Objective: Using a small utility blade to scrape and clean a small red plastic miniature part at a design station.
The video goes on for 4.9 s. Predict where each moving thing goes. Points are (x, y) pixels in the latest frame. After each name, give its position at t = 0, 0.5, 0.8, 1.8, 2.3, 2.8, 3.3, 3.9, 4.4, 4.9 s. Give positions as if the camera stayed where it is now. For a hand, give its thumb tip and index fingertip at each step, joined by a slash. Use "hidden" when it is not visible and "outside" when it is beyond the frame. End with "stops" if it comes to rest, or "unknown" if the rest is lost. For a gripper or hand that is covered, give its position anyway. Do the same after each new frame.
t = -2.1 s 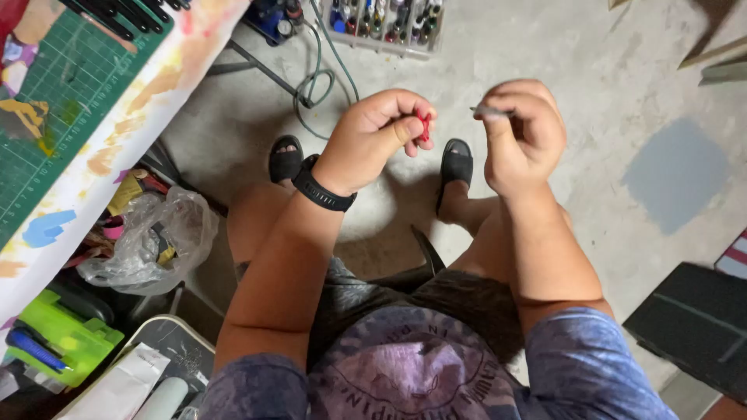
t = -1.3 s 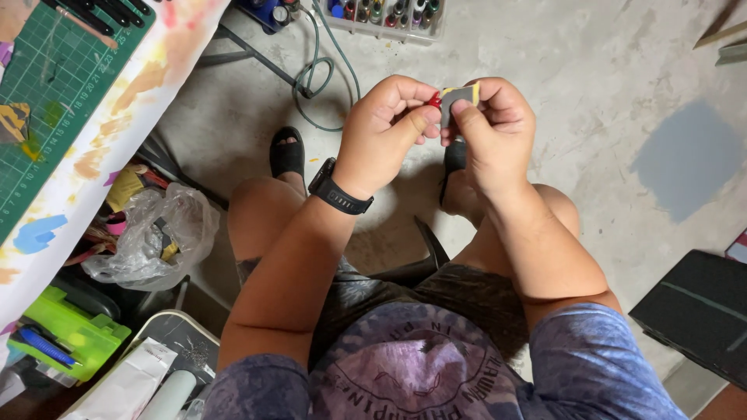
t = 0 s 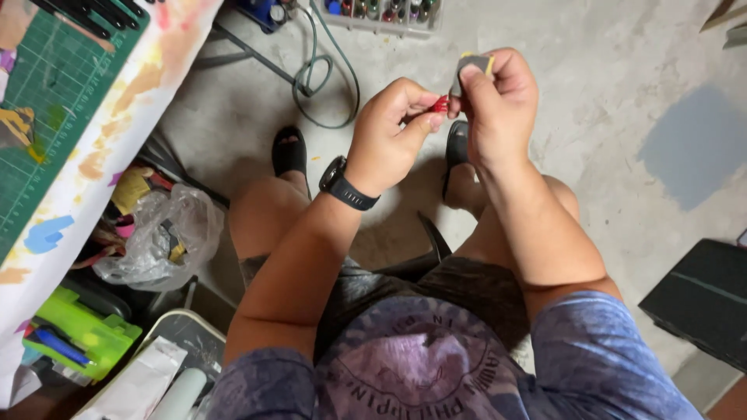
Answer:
small red plastic miniature part: (439, 105) (441, 103) (445, 103) (447, 98) (440, 98) (434, 93) (435, 96) (432, 99) (428, 97) (425, 87)
gray sanding pad with yellow edge: (470, 70) (461, 89) (465, 84) (463, 96) (474, 74) (448, 110) (443, 110) (442, 110) (433, 113) (448, 111)
left hand: (440, 116)/(434, 108) (439, 117)/(431, 108) (441, 117)/(433, 111) (436, 106)/(432, 111) (429, 100)/(427, 99) (421, 99)/(424, 89) (421, 106)/(424, 95) (418, 102)/(422, 94) (414, 100)/(421, 91) (409, 94)/(414, 87)
right hand: (467, 67)/(482, 82) (458, 87)/(464, 88) (459, 86)/(468, 84) (456, 93)/(466, 94) (476, 70)/(485, 70) (453, 112)/(452, 110) (452, 109)/(446, 105) (444, 103)/(441, 107) (442, 111)/(432, 116) (452, 109)/(450, 106)

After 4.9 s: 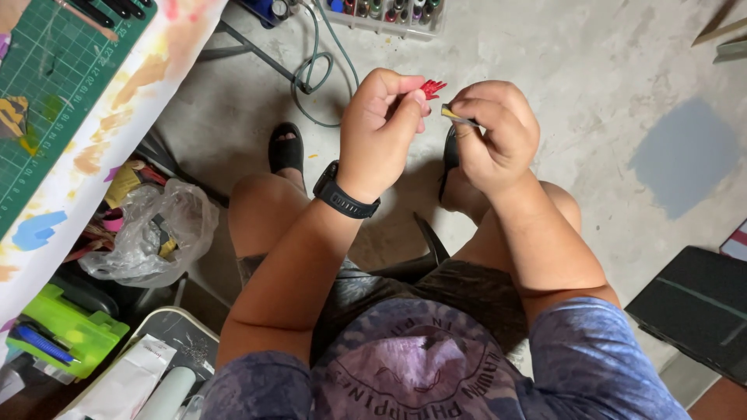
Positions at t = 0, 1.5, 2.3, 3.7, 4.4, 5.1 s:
small red plastic miniature part: (432, 89) (436, 101) (440, 98) (438, 102) (430, 119) (424, 116)
gray sanding pad with yellow edge: (456, 114) (458, 93) (469, 74) (459, 85) (445, 120) (428, 132)
left hand: (416, 95)/(421, 88) (426, 107)/(427, 105) (435, 103)/(436, 112) (432, 108)/(428, 120) (429, 108)/(424, 130) (421, 107)/(427, 121)
right hand: (461, 112)/(458, 109) (456, 88)/(458, 89) (467, 68)/(473, 73) (456, 80)/(464, 84) (463, 126)/(446, 117) (435, 141)/(423, 135)

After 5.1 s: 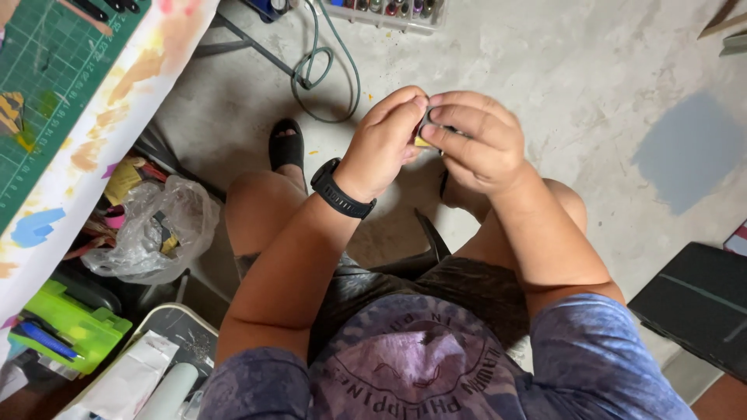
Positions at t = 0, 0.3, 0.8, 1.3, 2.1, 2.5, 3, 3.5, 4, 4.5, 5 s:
small red plastic miniature part: (423, 113) (426, 113) (425, 114) (425, 115) (422, 111) (424, 105) (427, 104) (426, 103) (433, 101) (437, 104) (440, 107)
gray sanding pad with yellow edge: (427, 129) (435, 123) (441, 113) (441, 110) (502, 68) (475, 90) (443, 109) (441, 108) (449, 107) (486, 86) (462, 107)
left hand: (420, 104)/(426, 118) (421, 104)/(424, 124) (418, 105)/(414, 124) (419, 106)/(413, 124) (415, 99)/(408, 121) (418, 96)/(417, 118) (422, 97)/(419, 118) (417, 95)/(414, 117) (426, 95)/(428, 114) (422, 101)/(421, 120) (428, 104)/(427, 122)
right hand: (434, 138)/(422, 132) (443, 134)/(431, 126) (460, 116)/(438, 110) (465, 116)/(440, 111) (501, 73)/(497, 65) (486, 93)/(486, 93) (444, 101)/(452, 98) (445, 96)/(449, 103) (447, 101)/(460, 98) (501, 78)/(520, 79) (480, 105)/(470, 106)

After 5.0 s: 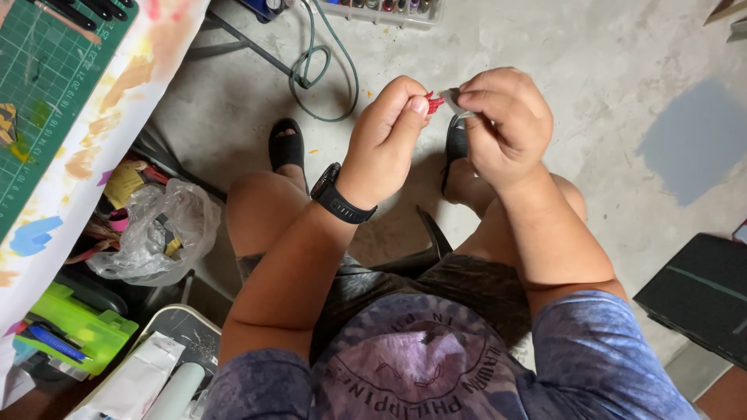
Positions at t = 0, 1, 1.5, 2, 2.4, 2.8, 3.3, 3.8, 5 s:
left hand: (420, 99)/(421, 118) (425, 107)/(417, 115) (424, 106)/(415, 115) (422, 104)/(414, 117) (419, 104)/(411, 116) (420, 106)/(413, 116) (424, 105)/(412, 115) (410, 98)/(405, 112) (419, 105)/(409, 117)
right hand: (474, 99)/(464, 100) (463, 109)/(455, 109) (465, 109)/(454, 113) (464, 109)/(458, 109) (462, 110)/(453, 112) (457, 106)/(453, 108) (458, 114)/(452, 114) (468, 99)/(466, 95) (453, 113)/(450, 112)

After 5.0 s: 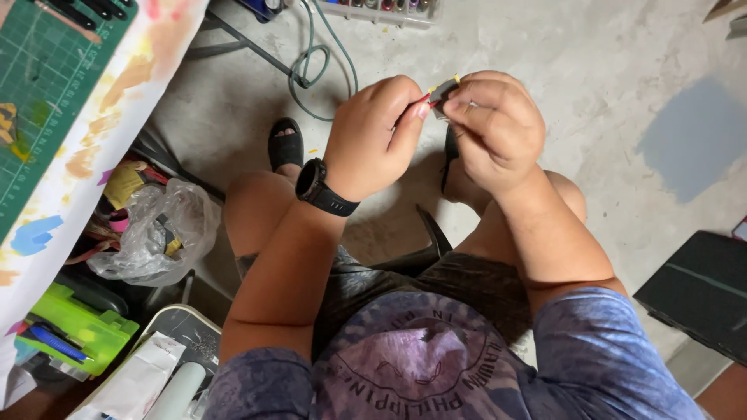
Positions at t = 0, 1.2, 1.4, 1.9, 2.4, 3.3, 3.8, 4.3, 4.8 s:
gray sanding pad with yellow edge: (444, 94) (452, 93) (450, 90) (448, 89) (445, 90) (448, 82) (446, 94) (459, 87) (446, 95)
left hand: (419, 104)/(410, 116) (421, 115)/(415, 117) (420, 115)/(414, 117) (423, 115)/(414, 116) (416, 110)/(410, 110) (418, 114)/(410, 116) (423, 112)/(412, 112) (405, 93)/(400, 109) (419, 97)/(416, 116)
right hand: (454, 112)/(451, 111) (462, 108)/(454, 112) (460, 107)/(455, 108) (460, 109)/(451, 105) (457, 109)/(444, 109) (459, 98)/(450, 100) (458, 112)/(451, 112) (466, 97)/(471, 96) (452, 106)/(453, 105)

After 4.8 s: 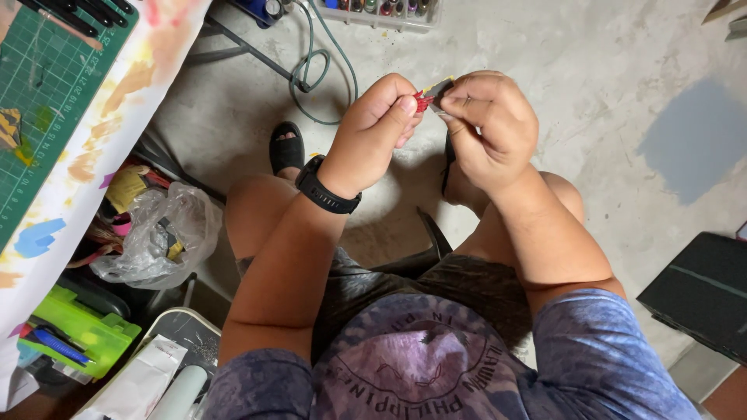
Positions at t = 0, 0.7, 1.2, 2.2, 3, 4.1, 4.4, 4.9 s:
left hand: (413, 99)/(411, 118) (420, 111)/(416, 124) (414, 103)/(414, 118) (416, 109)/(415, 122) (421, 114)/(415, 120) (409, 94)/(413, 118) (409, 96)/(420, 114) (416, 101)/(422, 117)

